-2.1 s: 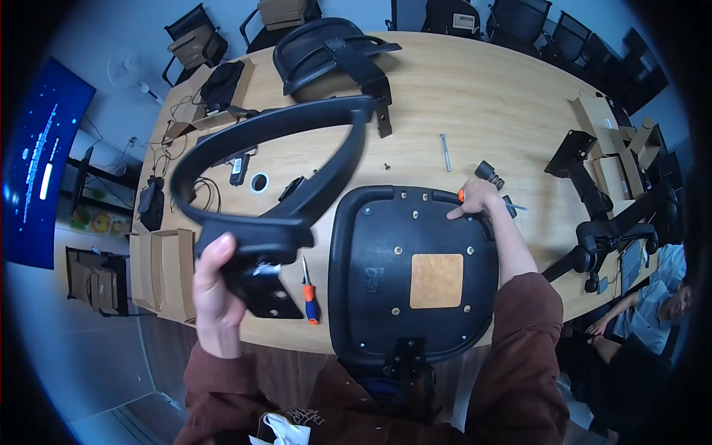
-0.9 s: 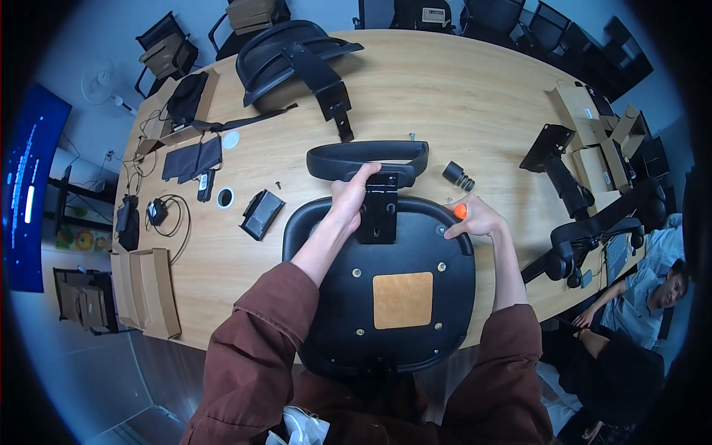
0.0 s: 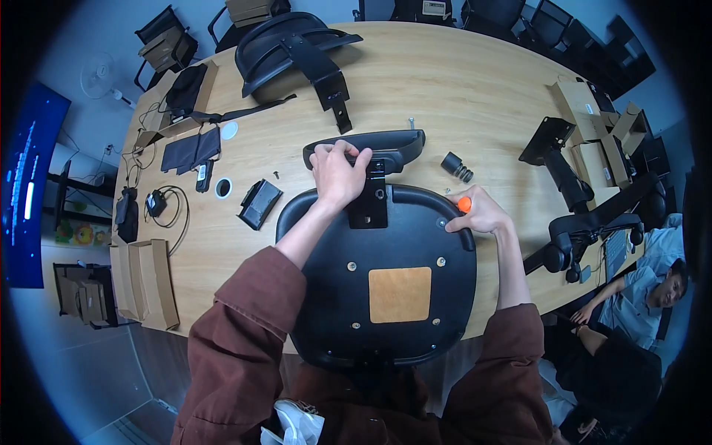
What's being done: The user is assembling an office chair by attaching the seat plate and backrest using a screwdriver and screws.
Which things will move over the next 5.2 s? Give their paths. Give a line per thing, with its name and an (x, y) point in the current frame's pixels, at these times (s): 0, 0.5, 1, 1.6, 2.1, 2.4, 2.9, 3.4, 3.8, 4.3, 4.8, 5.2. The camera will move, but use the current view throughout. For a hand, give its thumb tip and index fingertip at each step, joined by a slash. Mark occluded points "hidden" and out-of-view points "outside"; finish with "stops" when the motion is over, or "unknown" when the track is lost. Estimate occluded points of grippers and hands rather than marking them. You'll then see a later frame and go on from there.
black loop armrest with metal bracket: (373, 165) (363, 164) (362, 176) (366, 178) (362, 182) (363, 182) (360, 184) (361, 185) (367, 183) stops
orange and blue screwdriver: (465, 204) (466, 204) (465, 202) (472, 207) (477, 212) (480, 214) (481, 212) (483, 215) (478, 212) (480, 214) (488, 218) (481, 215)
left hand: (368, 157)/(348, 153) (348, 162)/(348, 174) (350, 180)/(341, 187) (357, 189)/(331, 190) (352, 188)/(326, 206) (353, 189)/(328, 203) (349, 246)/(332, 188) (358, 245)/(339, 186) (364, 246)/(365, 184) (363, 243)/(364, 182) (317, 200)/(300, 166) (281, 172)/(273, 175)
right hand: (452, 231)/(446, 212) (449, 230)/(445, 210) (450, 229)/(444, 202) (456, 233)/(451, 207) (457, 239)/(454, 211) stops

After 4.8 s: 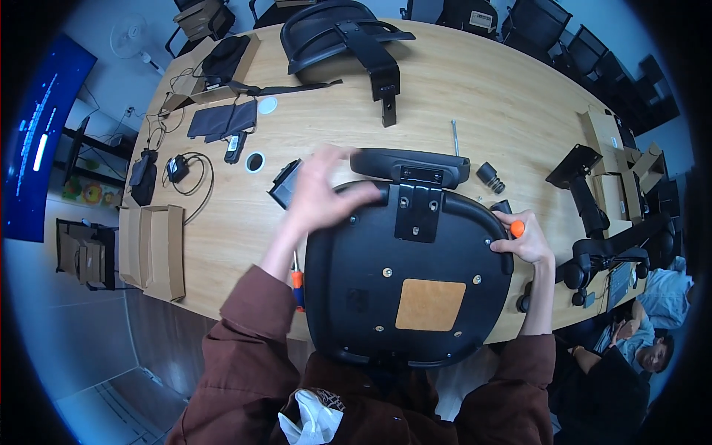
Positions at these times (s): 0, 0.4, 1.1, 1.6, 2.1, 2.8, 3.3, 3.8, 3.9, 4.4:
small dark screw: hidden hidden (331, 164) (354, 228) (390, 233) (409, 228) stops
left hand: (360, 187)/(346, 149) (311, 154)/(301, 156) (326, 167)/(324, 156) (359, 229)/(353, 223) (392, 236)/(387, 228) (408, 233)/(408, 225) (409, 229)/(412, 223) (402, 231)/(404, 223) stops

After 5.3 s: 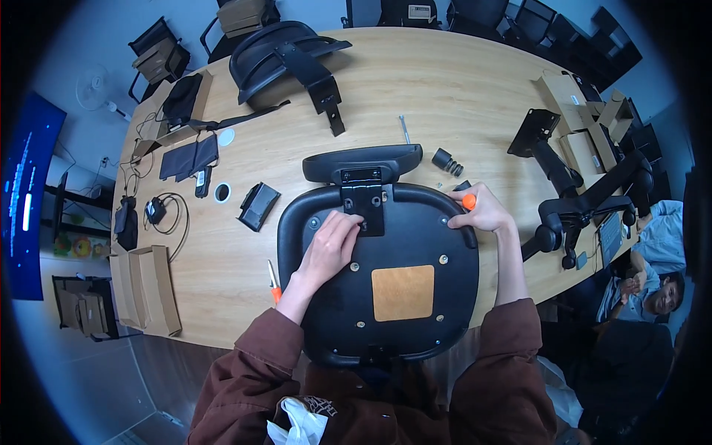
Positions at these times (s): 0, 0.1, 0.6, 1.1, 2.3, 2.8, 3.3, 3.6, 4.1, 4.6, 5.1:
small dark screw: (363, 226) (360, 225) (351, 224) (341, 222) hidden (371, 222) (371, 223) (370, 223) hidden hidden hidden
left hand: (359, 230)/(361, 220) (358, 234)/(366, 221) (361, 230)/(360, 222) (345, 224)/(340, 215) (364, 226)/(357, 223) (365, 224)/(371, 211) (368, 227)/(370, 218) (363, 228)/(365, 221) (367, 227)/(366, 223) stops
right hand: (454, 227)/(445, 202) (454, 226)/(445, 200) (446, 223)/(443, 203) stops

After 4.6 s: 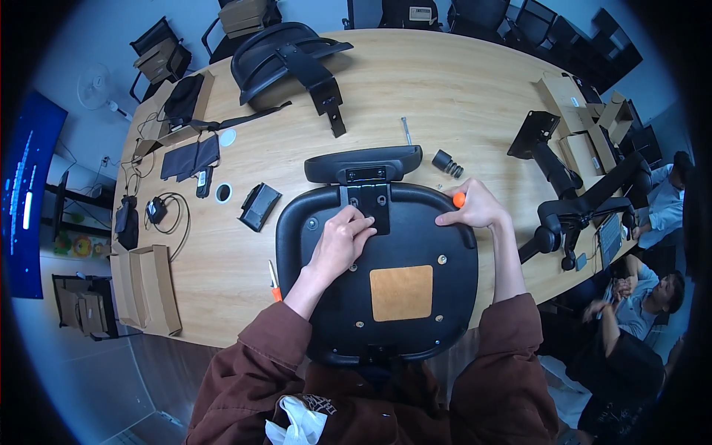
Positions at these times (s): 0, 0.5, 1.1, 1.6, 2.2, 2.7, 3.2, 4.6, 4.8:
orange and blue screwdriver: (458, 199) (459, 199) (459, 198) (460, 199) (461, 197) (460, 198) (461, 198) (400, 233) (397, 232)
left hand: (372, 230)/(369, 223) (371, 227)/(365, 221) (376, 228)/(368, 219) (372, 228)/(370, 222) (337, 193)/(304, 197) (366, 196)/(334, 190) (364, 201)/(332, 200) stops
right hand: (442, 222)/(444, 204) (442, 223)/(445, 205) (443, 222)/(445, 204) (445, 223)/(446, 205) (443, 221)/(446, 205) (444, 222)/(444, 202) (445, 225)/(443, 200) (428, 230)/(403, 243) (413, 229)/(397, 242)

